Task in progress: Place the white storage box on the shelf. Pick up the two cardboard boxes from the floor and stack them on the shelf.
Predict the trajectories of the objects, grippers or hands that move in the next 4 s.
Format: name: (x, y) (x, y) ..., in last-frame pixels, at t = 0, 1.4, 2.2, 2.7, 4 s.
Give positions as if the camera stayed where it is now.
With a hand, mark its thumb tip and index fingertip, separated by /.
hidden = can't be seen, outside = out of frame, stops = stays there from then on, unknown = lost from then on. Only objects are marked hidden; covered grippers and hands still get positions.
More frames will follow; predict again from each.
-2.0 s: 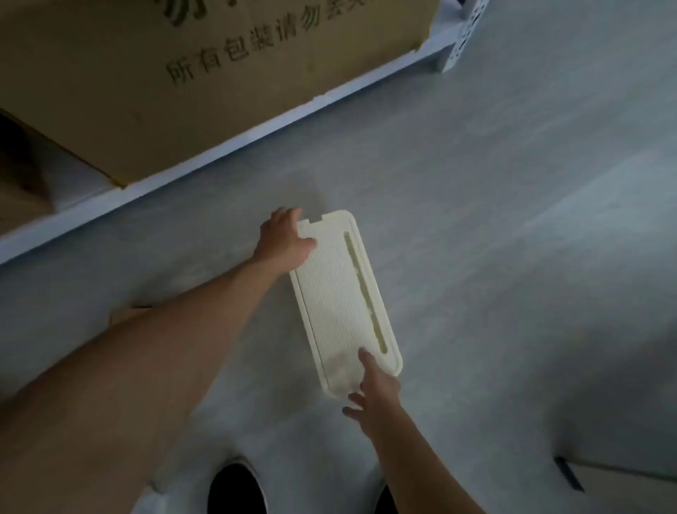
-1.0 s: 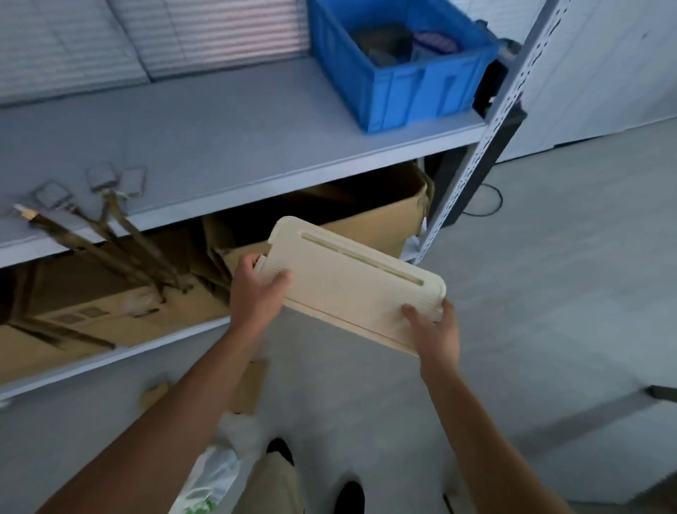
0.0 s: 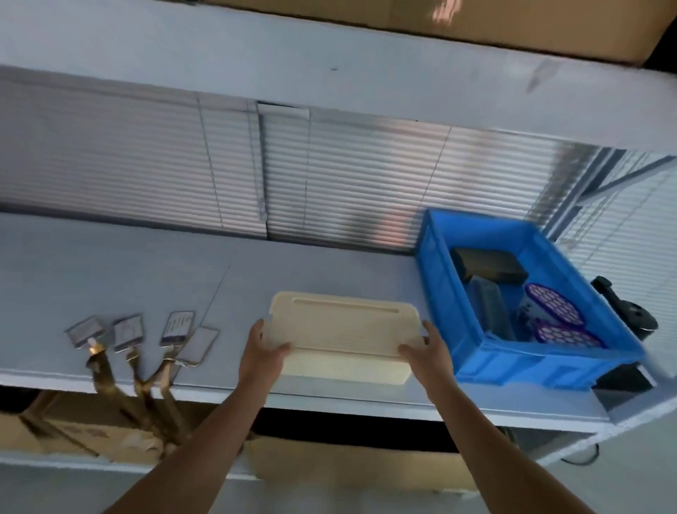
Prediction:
white plastic storage box: (344, 335) (371, 247) hidden hidden hidden
left hand: (295, 344)/(265, 320) (337, 253)/(323, 238) outside outside outside
right hand: (400, 347)/(420, 322) (401, 262)/(412, 244) outside outside outside

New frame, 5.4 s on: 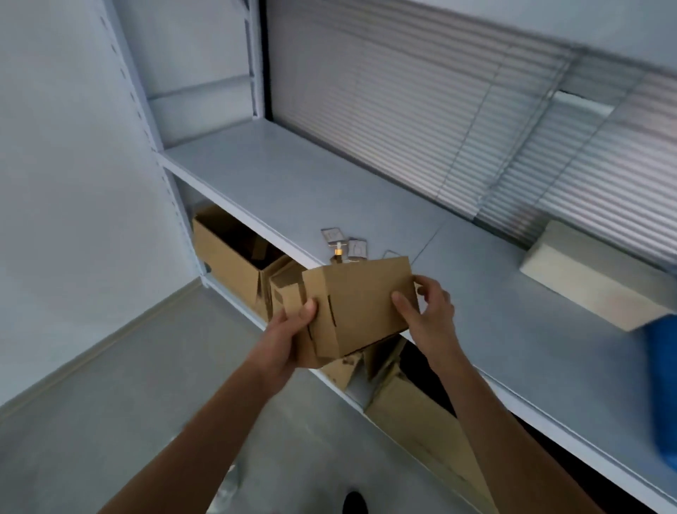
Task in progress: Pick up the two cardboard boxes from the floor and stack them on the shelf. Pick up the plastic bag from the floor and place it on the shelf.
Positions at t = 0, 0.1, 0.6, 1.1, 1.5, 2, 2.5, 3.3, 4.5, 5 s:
small brown cardboard box: (296, 323) (330, 324) (459, 322) (521, 358) (560, 380) (563, 363) (572, 329) hidden hidden hidden
small brown cardboard box: (362, 303) (382, 309) (511, 337) (578, 345) (574, 347) (582, 336) (586, 302) hidden hidden hidden
white plastic bag with green print: (224, 490) (224, 490) (224, 490) (224, 490) (224, 490) (224, 490) (224, 490) (224, 490) (188, 469) (212, 452)
left hand: (321, 305)/(324, 295) (353, 311)/(346, 289) (486, 330)/(499, 314) (541, 329)/(530, 327) (547, 330)/(540, 330) (560, 314)/(550, 317) (553, 288)/(540, 297) (255, 489)/(254, 493) (179, 452)/(187, 442) (205, 383)/(196, 359)
right hand: (396, 293)/(412, 277) (410, 295)/(417, 281) (495, 337)/(540, 331) (656, 359)/(612, 353) (619, 363)/(604, 361) (611, 358)/(605, 370) (614, 329)/(606, 341) (353, 422)/(354, 427) (175, 482)/(177, 447) (228, 405)/(231, 402)

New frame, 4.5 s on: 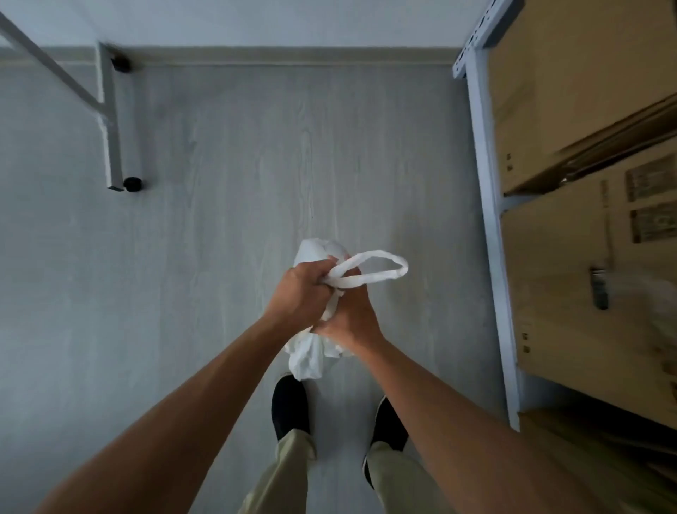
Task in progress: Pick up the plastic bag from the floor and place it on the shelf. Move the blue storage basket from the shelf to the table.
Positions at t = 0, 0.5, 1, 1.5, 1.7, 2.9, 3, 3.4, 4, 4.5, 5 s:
white plastic bag with green print: (319, 313) hidden hidden hidden hidden hidden hidden hidden outside stops

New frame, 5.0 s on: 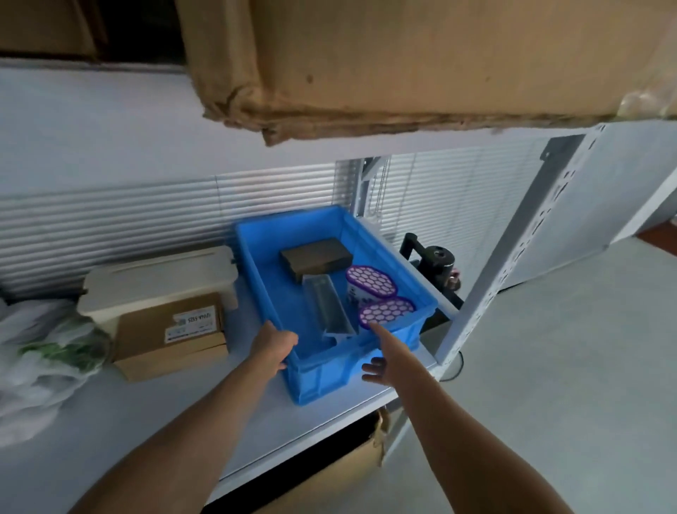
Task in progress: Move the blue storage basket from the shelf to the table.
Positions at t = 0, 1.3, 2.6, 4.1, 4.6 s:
blue plastic storage basket: (330, 297) outside hidden hidden hidden
left hand: (294, 344)/(284, 331) outside unknown

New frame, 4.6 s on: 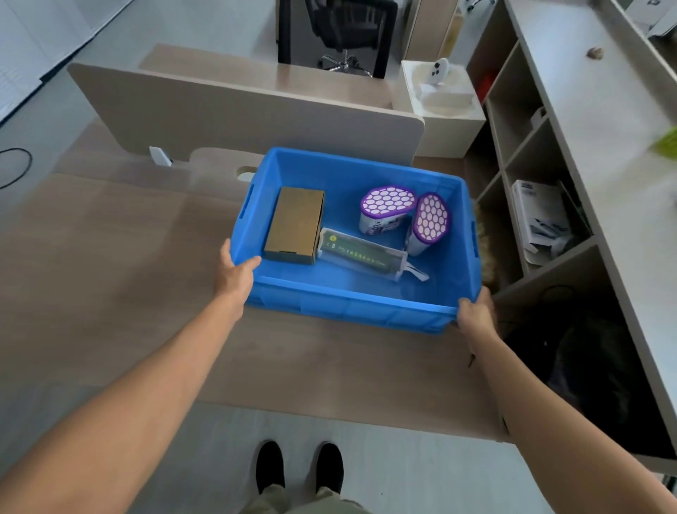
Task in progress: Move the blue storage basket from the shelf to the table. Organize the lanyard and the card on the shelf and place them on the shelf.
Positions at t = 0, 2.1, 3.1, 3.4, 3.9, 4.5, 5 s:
left hand: (255, 257)/(227, 239) outside unknown

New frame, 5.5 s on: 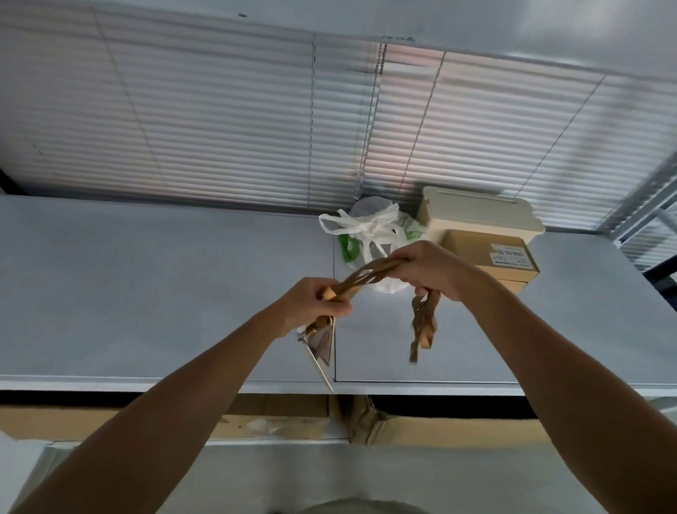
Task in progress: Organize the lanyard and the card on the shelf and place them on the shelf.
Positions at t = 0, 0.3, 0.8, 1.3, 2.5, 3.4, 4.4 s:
bunch of brown lanyards with ID cards: (349, 297) (365, 299) (371, 294) (358, 295) (339, 296) (333, 307) (335, 297)
left hand: (351, 310)/(350, 304) (355, 324)/(361, 317) (359, 330)/(369, 315) (357, 319)/(361, 299) (337, 316)/(340, 295) (330, 319)/(332, 302) (328, 307)/(332, 303)
right hand: (386, 278)/(382, 281) (399, 235)/(400, 252) (418, 229)/(400, 255) (388, 254)/(384, 243) (377, 251)/(359, 252) (342, 296)/(339, 289) (343, 280)/(340, 277)

